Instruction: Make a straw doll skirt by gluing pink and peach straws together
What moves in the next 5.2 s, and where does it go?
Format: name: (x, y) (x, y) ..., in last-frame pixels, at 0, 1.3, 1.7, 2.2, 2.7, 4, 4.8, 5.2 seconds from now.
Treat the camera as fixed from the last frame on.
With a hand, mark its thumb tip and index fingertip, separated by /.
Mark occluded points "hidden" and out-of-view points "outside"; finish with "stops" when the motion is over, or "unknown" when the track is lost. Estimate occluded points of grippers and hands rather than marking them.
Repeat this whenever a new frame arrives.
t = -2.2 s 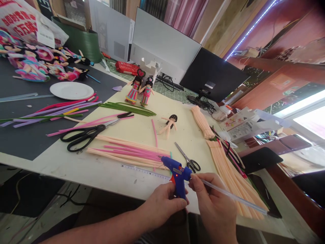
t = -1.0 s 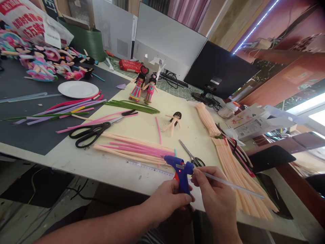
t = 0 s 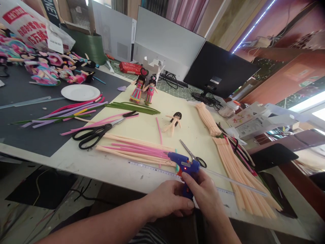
blue hot glue gun: (186, 167) (232, 159) (219, 157) (227, 161) stops
short pink straw: (159, 131) (159, 131) (159, 136) (162, 128) (167, 122) (159, 144) (163, 153) (163, 153)
pink and peach straw panel: (140, 150) (140, 150) (140, 150) (140, 150) (139, 144) (145, 145) (147, 144) (148, 144)
left hand: (194, 207)/(195, 200) (163, 127)/(156, 129) (159, 128)/(157, 127) (162, 124)/(163, 121) (172, 119)/(170, 120) (165, 141)/(167, 141) (166, 146)/(165, 146) (163, 146)/(164, 147)
right hand: (183, 172)/(182, 170) (225, 160)/(223, 161) (213, 158)/(213, 160) (224, 173)/(222, 175) (172, 154)/(168, 149) (166, 151)/(169, 144) (165, 151)/(169, 145) (164, 152)/(165, 142)

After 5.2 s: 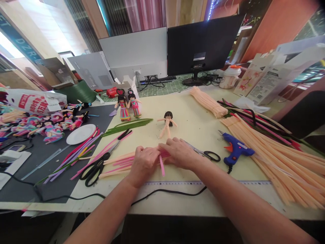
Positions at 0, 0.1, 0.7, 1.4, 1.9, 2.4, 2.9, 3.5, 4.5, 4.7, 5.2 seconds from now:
short pink straw: (161, 163) (162, 163) (162, 162) (157, 165) (158, 165) (161, 167) (162, 167) (162, 166) (163, 166) (163, 168) (161, 171)
left hand: (158, 156)/(161, 156) (158, 156)/(161, 156) (158, 156)/(160, 156) (159, 158)/(162, 157) (160, 159)/(161, 160) (160, 159)/(161, 159) (160, 159)/(159, 162) (161, 159)/(161, 161) (163, 160)/(161, 161) (163, 162)/(162, 162) (161, 169)/(164, 166)
right hand: (163, 161)/(162, 150) (162, 162)/(162, 150) (161, 161)/(160, 151) (161, 166)/(159, 147) (163, 165)/(160, 149) (161, 164)/(163, 151) (163, 162)/(162, 151) (163, 163)/(162, 151) (166, 169)/(162, 154) stops

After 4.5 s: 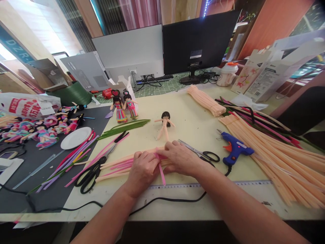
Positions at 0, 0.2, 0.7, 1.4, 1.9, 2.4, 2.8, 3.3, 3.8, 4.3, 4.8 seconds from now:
short pink straw: (161, 169) (162, 171) (160, 175) stops
left hand: (161, 163)/(160, 164) (161, 165)/(160, 165) (159, 172)/(162, 169) (159, 173)/(161, 172) (160, 173)/(162, 173) (161, 173)/(163, 173) (159, 172)/(162, 173) (160, 171)/(160, 165) (158, 173)/(159, 172) stops
right hand: (164, 172)/(160, 156) (164, 171)/(160, 155) (165, 173)/(159, 155) (165, 174)/(160, 155) (165, 174)/(160, 155) (165, 173)/(159, 155) (165, 173)/(159, 154) (167, 155)/(160, 151) (167, 154)/(160, 153) (168, 154)/(158, 150) (171, 156)/(157, 150)

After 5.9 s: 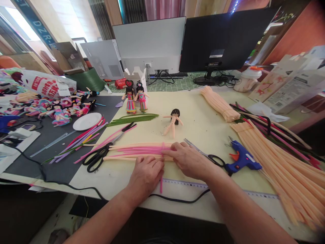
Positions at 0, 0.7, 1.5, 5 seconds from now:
left hand: (162, 167)/(164, 166) (161, 170)/(164, 170) (161, 171)/(165, 170) (249, 192)/(240, 179)
right hand: (174, 158)/(163, 156) (174, 155)/(163, 150) (181, 137)/(186, 146) outside

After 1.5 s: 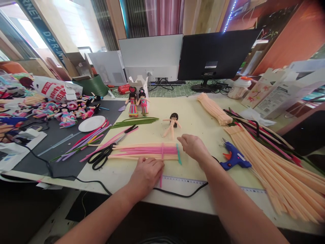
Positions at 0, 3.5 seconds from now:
left hand: (161, 168)/(164, 167) (238, 184)/(231, 174)
right hand: (179, 138)/(184, 146) outside

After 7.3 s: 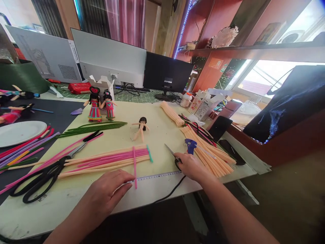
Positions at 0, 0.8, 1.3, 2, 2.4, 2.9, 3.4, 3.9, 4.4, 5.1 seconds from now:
small black-handled scissors: (175, 157) (181, 159) (178, 155) (178, 150) (175, 154) (176, 154) (176, 153) (176, 152) (175, 149) (169, 159)
left hand: (129, 185)/(134, 179) (124, 174)/(127, 171) (125, 175)/(128, 174) (125, 176)/(127, 176) stops
right hand: (180, 161)/(174, 157) (189, 167)/(184, 163) (183, 161)/(179, 161) (180, 158)/(178, 158) (179, 163)/(177, 163) (182, 158)/(179, 159) (179, 161)/(177, 162) (180, 159)/(177, 159) (177, 156)/(176, 157) (175, 155)/(169, 150)

